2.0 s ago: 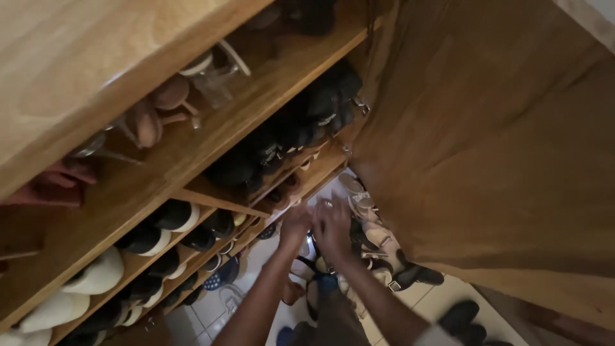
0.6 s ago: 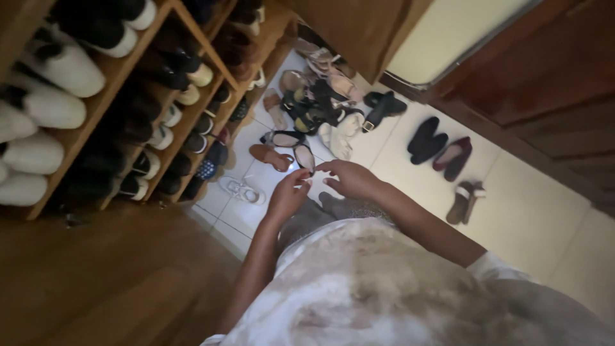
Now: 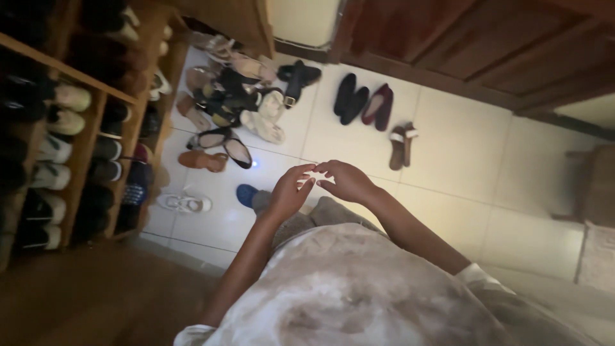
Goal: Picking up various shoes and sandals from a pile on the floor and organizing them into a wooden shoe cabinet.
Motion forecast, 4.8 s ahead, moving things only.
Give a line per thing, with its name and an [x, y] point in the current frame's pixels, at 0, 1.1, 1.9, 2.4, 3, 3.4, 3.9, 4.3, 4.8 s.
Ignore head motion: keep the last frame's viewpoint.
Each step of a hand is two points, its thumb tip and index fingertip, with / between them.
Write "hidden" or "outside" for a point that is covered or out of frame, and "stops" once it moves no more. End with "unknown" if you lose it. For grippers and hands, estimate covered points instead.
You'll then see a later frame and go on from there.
olive sandal with black buckled straps: [215, 90] [215, 90] [215, 90] [215, 90] [233, 90] [248, 102] [272, 108] [264, 121] [266, 120]
olive sandal with black buckled straps: [223, 113] [223, 113] [223, 113] [223, 113] [223, 113] [223, 113] [223, 113] [230, 116] [235, 113]
left hand: [311, 180]/[311, 166] [279, 155]/[276, 145] [265, 98]/[260, 90] [237, 105]/[231, 100] [217, 115]/[208, 112] [221, 115]/[215, 115] [227, 117]/[221, 117] [231, 118]/[225, 118] [232, 122]/[226, 120]
right hand: [318, 185]/[315, 172] [290, 152]/[286, 145] [288, 98]/[283, 97] [253, 96]/[246, 91] [229, 96]/[222, 90] [234, 96]/[229, 89] [260, 120]/[260, 119] [240, 117]/[232, 114] [243, 118]/[231, 113]

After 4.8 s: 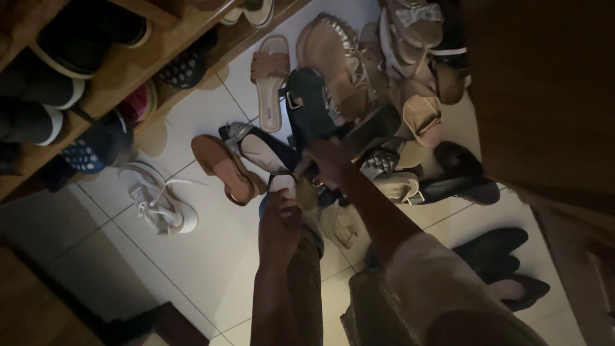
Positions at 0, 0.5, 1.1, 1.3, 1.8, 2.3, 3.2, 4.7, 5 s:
olive sandal with black buckled straps: [338, 165] [348, 180] [342, 197] [354, 212] [358, 216] [310, 188] outside outside outside
olive sandal with black buckled straps: [315, 181] [318, 203] [317, 209] [323, 208] [329, 210] [274, 202] outside outside outside
left hand: [297, 210]/[290, 192] [330, 243]/[299, 173] [294, 202]/[297, 189] [303, 203]/[308, 193] [317, 200]/[311, 187] [266, 194]/[262, 176] outside outside outside
right hand: [318, 178]/[306, 153] [346, 191]/[361, 159] [353, 198]/[337, 164] [365, 174]/[339, 161] [353, 150]/[353, 168] [311, 236]/[323, 178] [393, 59]/[365, 59] outside outside

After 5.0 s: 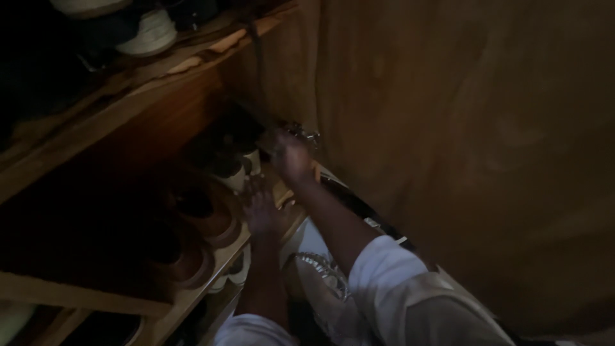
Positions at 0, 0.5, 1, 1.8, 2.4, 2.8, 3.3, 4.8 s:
olive sandal with black buckled straps: [269, 127] [261, 134] [265, 140] [265, 142] [265, 159] [265, 159] hidden hidden
olive sandal with black buckled straps: [263, 136] [259, 142] [263, 150] [260, 150] [266, 162] [266, 162] hidden hidden
dark green sandal with tan sole: hidden hidden hidden hidden hidden hidden [288, 331] [308, 305]
left hand: [293, 200]/[263, 177] [295, 201]/[259, 178] [296, 204]/[259, 181] [293, 205]/[258, 184] [290, 206]/[254, 184] [294, 221]/[266, 192] outside outside
right hand: [275, 151]/[275, 134] [267, 143]/[269, 134] [278, 157]/[279, 136] [276, 173]/[274, 145] [295, 186]/[286, 168] [335, 298]/[335, 280] outside outside

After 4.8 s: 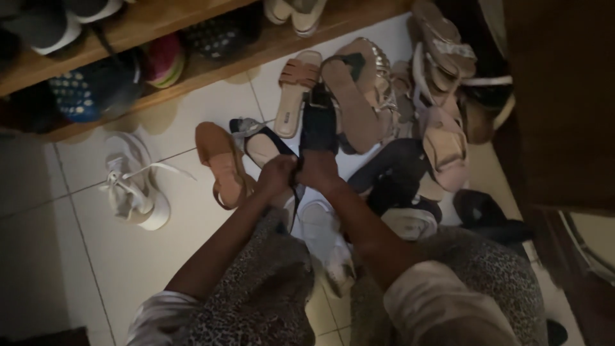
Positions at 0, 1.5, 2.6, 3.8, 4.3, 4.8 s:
black loafer with square buckle: [318, 123] [329, 136] stops
black loafer with square buckle: [500, 233] [465, 241] [447, 278] stops
black lace-up sneaker: [482, 214] [482, 214] [482, 214] hidden [593, 324] hidden
black lace-up sneaker: hidden hidden [425, 232] [396, 294] [441, 286] hidden
left hand: [292, 162]/[293, 160] [425, 255]/[428, 246] [419, 244]/[426, 217] [362, 248]/[367, 246] [433, 268]/[393, 212] unknown
right hand: [300, 177]/[307, 167] [485, 240]/[492, 233] [430, 244]/[436, 248] unknown

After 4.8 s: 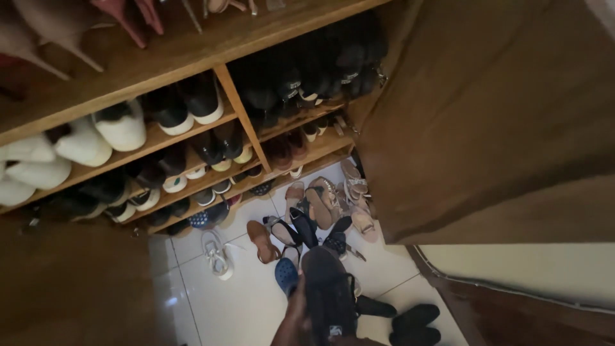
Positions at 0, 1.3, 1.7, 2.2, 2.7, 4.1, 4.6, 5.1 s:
black lace-up sneaker: [329, 293] outside [305, 298] [302, 190] [264, 71] hidden hidden hidden
black lace-up sneaker: [312, 298] outside [297, 305] [290, 202] [263, 88] hidden hidden hidden
wooden cabinet door: [490, 130] [490, 130] [490, 130] [490, 130] [490, 130] [490, 130] [390, 158] [319, 137]
left hand: [300, 272]/[324, 278] [276, 326]/[279, 309] [281, 276]/[284, 261] [287, 170]/[290, 169] [258, 149]/[265, 155] [312, 298]/[316, 283] [325, 300]/[327, 283] [309, 214]/[302, 187]
right hand: outside outside/[330, 333] [336, 338]/[320, 304] [330, 225]/[322, 222] [272, 66]/[262, 70] [365, 319]/[360, 308] [385, 210]/[432, 195] [300, 209]/[325, 183]

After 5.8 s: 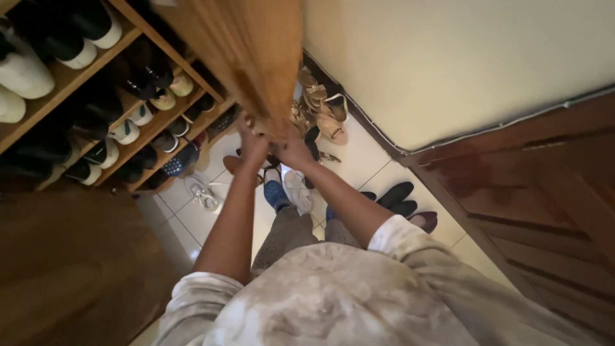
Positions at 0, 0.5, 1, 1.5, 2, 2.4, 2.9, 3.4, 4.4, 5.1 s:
wooden cabinet door: [245, 58] [353, 55] [386, 64] [332, 93] stops
black woven-strap slide sandal: [315, 164] [315, 164] [315, 164] [315, 164] [310, 157] [299, 141] [290, 126] [295, 114] [309, 134] [299, 134]
black woven-strap slide sandal: hidden hidden hidden hidden hidden hidden hidden [358, 111] [349, 172] [318, 160]
left hand: [273, 135]/[246, 110] [345, 148]/[335, 111] [351, 199]/[348, 168] [318, 187]/[312, 170] [300, 167]/[296, 157] [301, 158]/[295, 150] [311, 163]/[292, 157] [313, 154]/[299, 144] [326, 165]/[325, 171] [323, 165]/[323, 165]
right hand: [271, 148]/[268, 134] [332, 137]/[342, 113] [383, 116]/[388, 113] [345, 182]/[348, 173] [313, 176]/[329, 174] [315, 175]/[321, 178] [329, 152]/[326, 151] [363, 125]/[364, 120] [365, 148]/[359, 150] [324, 145]/[321, 146]

